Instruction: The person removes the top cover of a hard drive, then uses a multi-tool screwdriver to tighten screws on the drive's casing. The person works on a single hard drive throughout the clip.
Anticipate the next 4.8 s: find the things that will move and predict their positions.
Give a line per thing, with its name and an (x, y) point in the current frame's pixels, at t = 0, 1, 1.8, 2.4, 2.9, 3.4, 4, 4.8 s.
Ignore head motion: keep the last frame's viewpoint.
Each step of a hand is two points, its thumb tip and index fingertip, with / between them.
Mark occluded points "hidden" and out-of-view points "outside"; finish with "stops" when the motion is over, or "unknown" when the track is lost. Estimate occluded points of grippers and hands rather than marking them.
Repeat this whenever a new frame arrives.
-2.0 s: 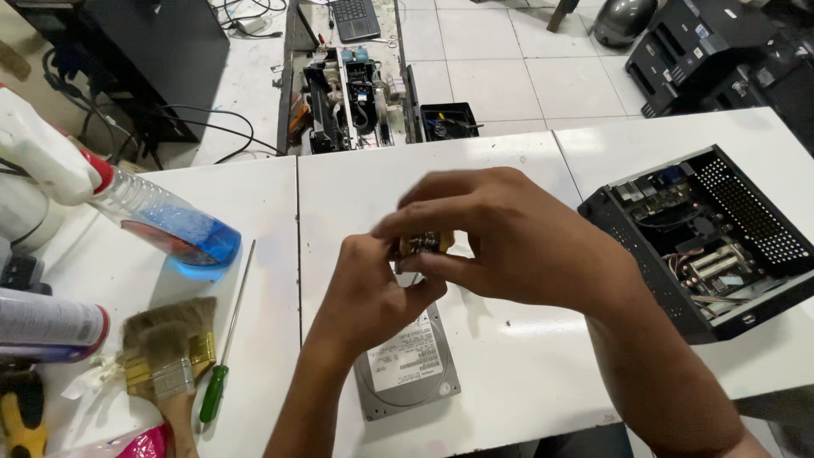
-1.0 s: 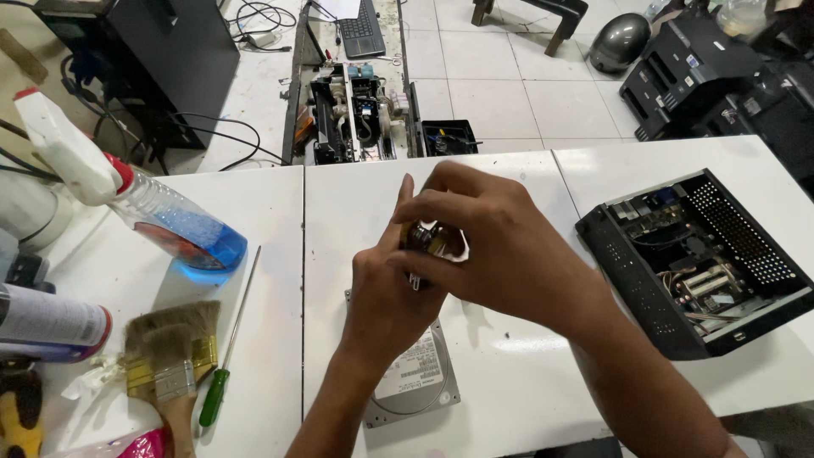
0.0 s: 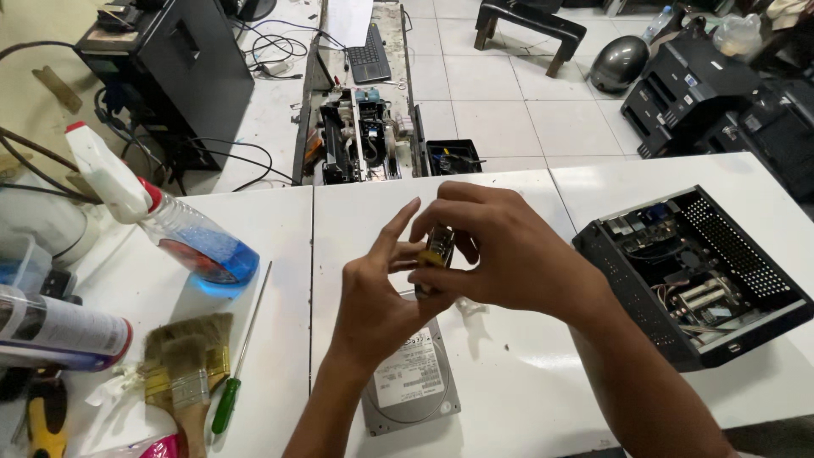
yellow and black folding multi-tool screwdriver: (435, 254) (427, 266) (420, 252) (414, 255) (424, 253) (414, 260) (429, 253) (402, 254)
left hand: (455, 283)/(415, 199) (431, 312)/(405, 248) (422, 305)/(416, 301) (421, 305)/(416, 302) (423, 307)/(420, 303) (422, 309)/(418, 304) (394, 304)/(403, 292) (392, 297)/(401, 295)
right hand: (417, 273)/(417, 247) (411, 304)/(417, 264) (393, 279)/(402, 255) (387, 271)/(405, 254) (381, 252)/(398, 256) (403, 263)/(384, 251) (396, 254)/(407, 225) (377, 273)/(375, 234)

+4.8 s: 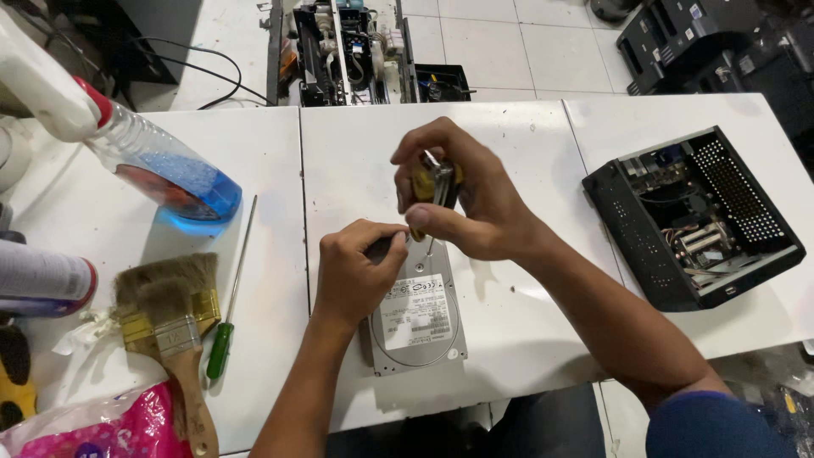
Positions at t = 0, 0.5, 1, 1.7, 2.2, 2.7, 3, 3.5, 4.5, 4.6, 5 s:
yellow and black folding multi-tool screwdriver: (434, 188) (458, 193) (452, 210) (459, 204) (476, 184) (504, 163) (514, 162) (531, 156) (531, 162) (530, 163) (502, 183)
left hand: (399, 235)/(407, 233) (400, 235)/(407, 231) (415, 250)/(427, 254) (466, 237)/(454, 206) (449, 247)/(435, 198) (420, 260)/(413, 267) (425, 268)/(417, 242) (414, 281)/(413, 273) (405, 281)/(408, 276) (402, 279)/(402, 279) (410, 257)/(417, 241)
right hand: (406, 210)/(400, 164) (424, 247)/(465, 168) (420, 247)/(404, 189) (455, 247)/(431, 170) (457, 208)/(456, 151) (478, 191)/(491, 130) (487, 188)/(501, 130) (494, 189)/(525, 124) (491, 197)/(524, 132) (491, 197)/(524, 135) (479, 216)/(493, 157)

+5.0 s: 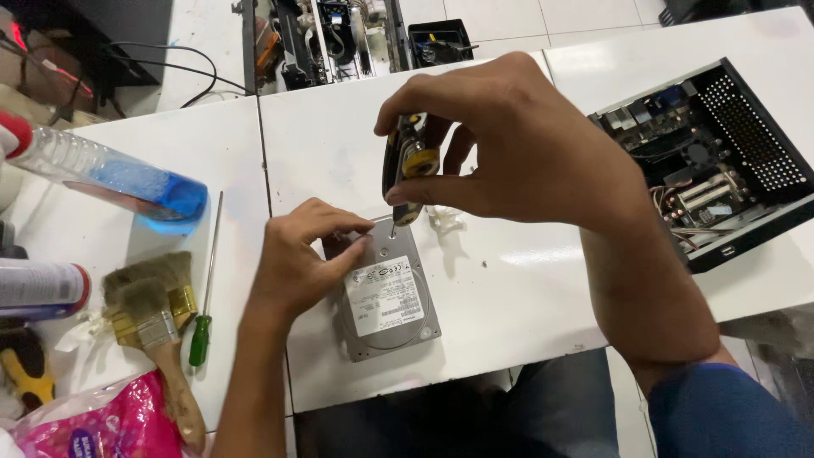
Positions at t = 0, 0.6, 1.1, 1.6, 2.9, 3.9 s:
yellow and black folding multi-tool screwdriver: (410, 165) (382, 188) (381, 195) (365, 208) (390, 201) (379, 215)
left hand: (366, 242)/(371, 225) (374, 244)/(381, 236) (389, 256)/(379, 231) (386, 246)/(384, 253) (404, 256)/(392, 177) (393, 244)/(357, 133)
right hand: (393, 203)/(390, 140) (376, 220)/(358, 163) (372, 230)/(358, 171) (368, 213)/(307, 143) (348, 206)/(355, 178) (360, 227)/(345, 205)

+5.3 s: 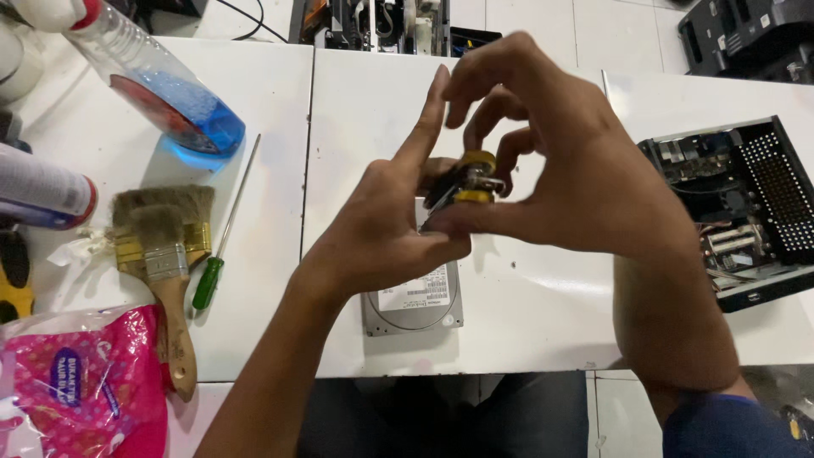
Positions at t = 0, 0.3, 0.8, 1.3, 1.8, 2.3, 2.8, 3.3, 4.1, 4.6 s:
yellow and black folding multi-tool screwdriver: (464, 184) (457, 176) (454, 183) (463, 175) (454, 176) (438, 185) (461, 165) (442, 157) (452, 229) (633, 157)
silver hard drive with white label: (412, 274) (412, 274) (412, 274) (412, 274) (412, 274) (412, 274) (401, 250) (411, 259) (416, 257) (417, 254)
left hand: (473, 234)/(440, 70) (462, 211)/(436, 79) (471, 217)/(441, 77) (465, 214)/(448, 93) (461, 222)/(444, 84) (469, 208)/(450, 80) (422, 268)/(424, 194) (456, 267)/(419, 188) (451, 243)/(413, 187) (443, 235)/(412, 185)
right hand: (435, 220)/(457, 100) (403, 203)/(425, 132) (439, 190)/(412, 148) (431, 221)/(482, 153) (457, 201)/(439, 146) (423, 207)/(420, 154) (435, 182)/(437, 141) (411, 101)/(411, 117) (482, 191)/(491, 142) (630, 67)/(622, 72)

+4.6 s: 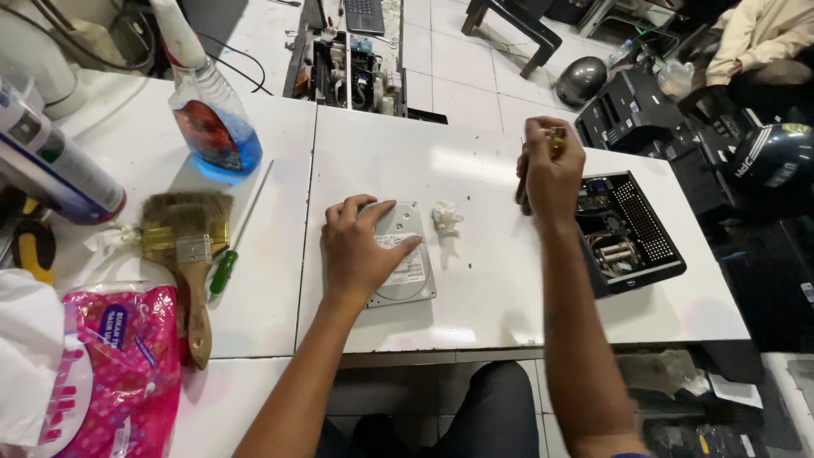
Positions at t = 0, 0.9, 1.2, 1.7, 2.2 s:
yellow and black folding multi-tool screwdriver: (537, 168) (509, 235) stops
left hand: (415, 239)/(391, 202) (359, 214)/(366, 188) (349, 205)/(357, 186) (369, 203)/(368, 186) (388, 212)/(384, 206)
right hand: (531, 123)/(527, 127) (469, 197)/(466, 189) (470, 196)/(466, 188) (428, 205)/(421, 189) (385, 208)/(405, 196)

